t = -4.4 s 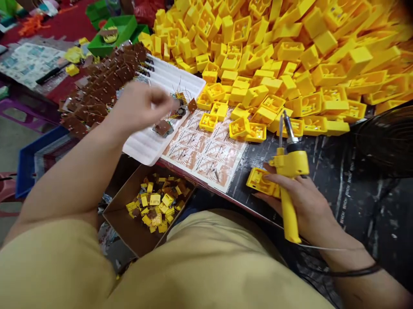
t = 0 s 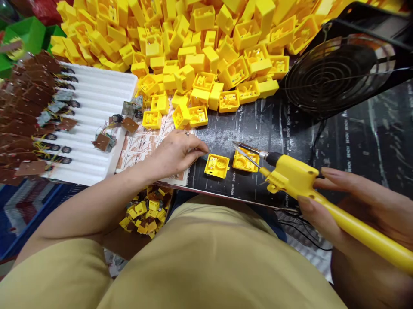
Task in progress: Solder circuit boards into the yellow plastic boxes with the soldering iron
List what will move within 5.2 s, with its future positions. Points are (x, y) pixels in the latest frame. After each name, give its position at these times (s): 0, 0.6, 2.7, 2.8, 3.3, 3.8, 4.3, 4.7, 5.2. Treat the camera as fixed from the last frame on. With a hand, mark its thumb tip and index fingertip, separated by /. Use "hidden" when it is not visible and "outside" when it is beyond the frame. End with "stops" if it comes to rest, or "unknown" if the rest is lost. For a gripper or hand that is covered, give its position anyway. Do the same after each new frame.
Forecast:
yellow soldering iron: hidden (287, 208) hidden hidden (262, 147) (249, 149) (272, 148) (277, 151) (300, 171)
shallow yellow plastic box: (217, 166) (218, 165) (200, 173) stops
shallow yellow plastic box: (246, 160) (246, 160) (246, 160) (246, 160) (235, 159) (221, 160) (239, 156) (234, 169) (228, 168)
wired circuit board assembly: (131, 115) (131, 115) (131, 115) (131, 115) (132, 107) (135, 88) (171, 134) (167, 134) (172, 134)
left hand: (204, 151)/(207, 154) (204, 165)/(203, 170) (222, 136)/(224, 138) (218, 133)/(221, 137) (143, 93)/(142, 92) (129, 29)/(140, 33) (208, 154)/(213, 158) (207, 158)/(209, 161) (211, 160)/(213, 162)

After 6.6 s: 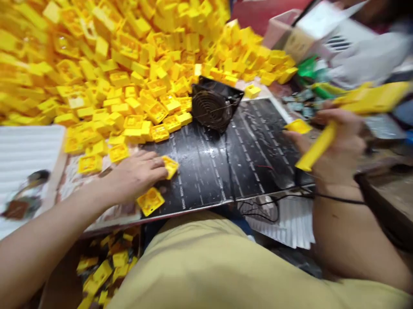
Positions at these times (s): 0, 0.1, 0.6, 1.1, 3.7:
yellow soldering iron: (345, 112) (326, 123) (169, 152) (179, 162) (187, 172)
shallow yellow plastic box: (168, 167) (178, 178) (153, 175) (162, 181) (163, 190)
wired circuit board assembly: hidden hidden (118, 179) (126, 181) (110, 176)
left hand: (162, 169)/(162, 175) (164, 175)/(167, 182) (113, 164)/(120, 164) (132, 171)/(133, 171) (148, 180)/(156, 177)
right hand: (285, 138)/(308, 111) (270, 143)/(296, 114) (156, 185)/(156, 165) (171, 193)/(166, 172) (175, 199)/(174, 186)

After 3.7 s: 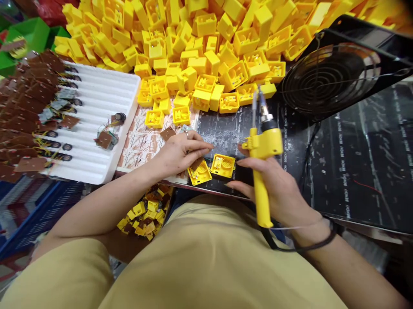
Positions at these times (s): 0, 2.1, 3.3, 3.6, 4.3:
yellow soldering iron: (261, 154) (309, 160) (237, 112) (246, 130) (264, 136)
shallow yellow plastic box: (223, 165) (225, 161) (224, 175) stops
open yellow plastic box: hidden hidden (221, 132) (225, 148) (233, 151)
wired circuit board assembly: (173, 133) (171, 133) (200, 157) (201, 153) (202, 159)
left hand: (208, 150)/(214, 150) (208, 157)/(211, 158) (206, 141)/(203, 137) (203, 133)/(212, 130) (210, 141)/(208, 142)
right hand: (233, 179)/(239, 165) (267, 179)/(266, 168) (223, 138)/(221, 125) (228, 156)/(227, 144) (235, 162)/(239, 146)

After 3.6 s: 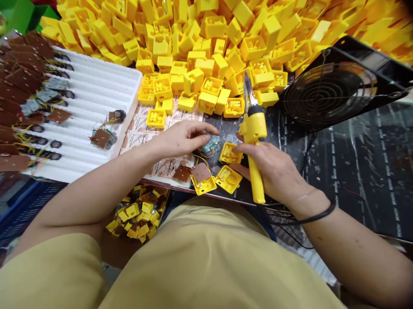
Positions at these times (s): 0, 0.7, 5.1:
yellow soldering iron: (254, 137) (270, 144) hidden
left hand: (209, 137)/(217, 134) (214, 145)/(212, 146) (209, 152)/(204, 150)
right hand: (234, 162)/(233, 150) (240, 168)/(247, 153) unknown

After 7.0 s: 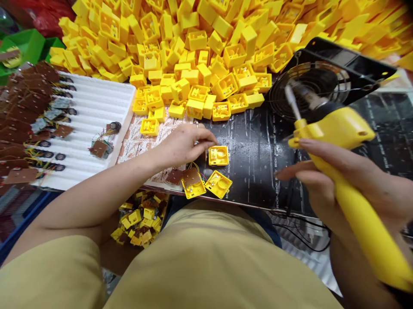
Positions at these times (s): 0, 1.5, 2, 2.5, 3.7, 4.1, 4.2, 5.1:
yellow soldering iron: (332, 150) (289, 199) (316, 190) hidden hidden (241, 139) (242, 143) (222, 96)
open yellow plastic box: (219, 155) (229, 157) (231, 157) (229, 158) (228, 158) (225, 156) (226, 163) (219, 168)
open yellow plastic box: (221, 111) (221, 111) (221, 111) (221, 111) (221, 111) (221, 111) (221, 111) (211, 137)
small brown circuit board: hidden hidden hidden hidden (172, 143) (172, 145) (169, 145) (176, 155)
left hand: (211, 144)/(214, 147) (215, 153)/(217, 157) (216, 154)/(216, 157) (216, 154)/(217, 157) (167, 124)/(171, 127) (173, 149)/(178, 142) (170, 150)/(171, 142) (185, 162)/(183, 158)
right hand: (283, 171)/(286, 150) (281, 210)/(287, 205) (298, 206)/(300, 198) unknown

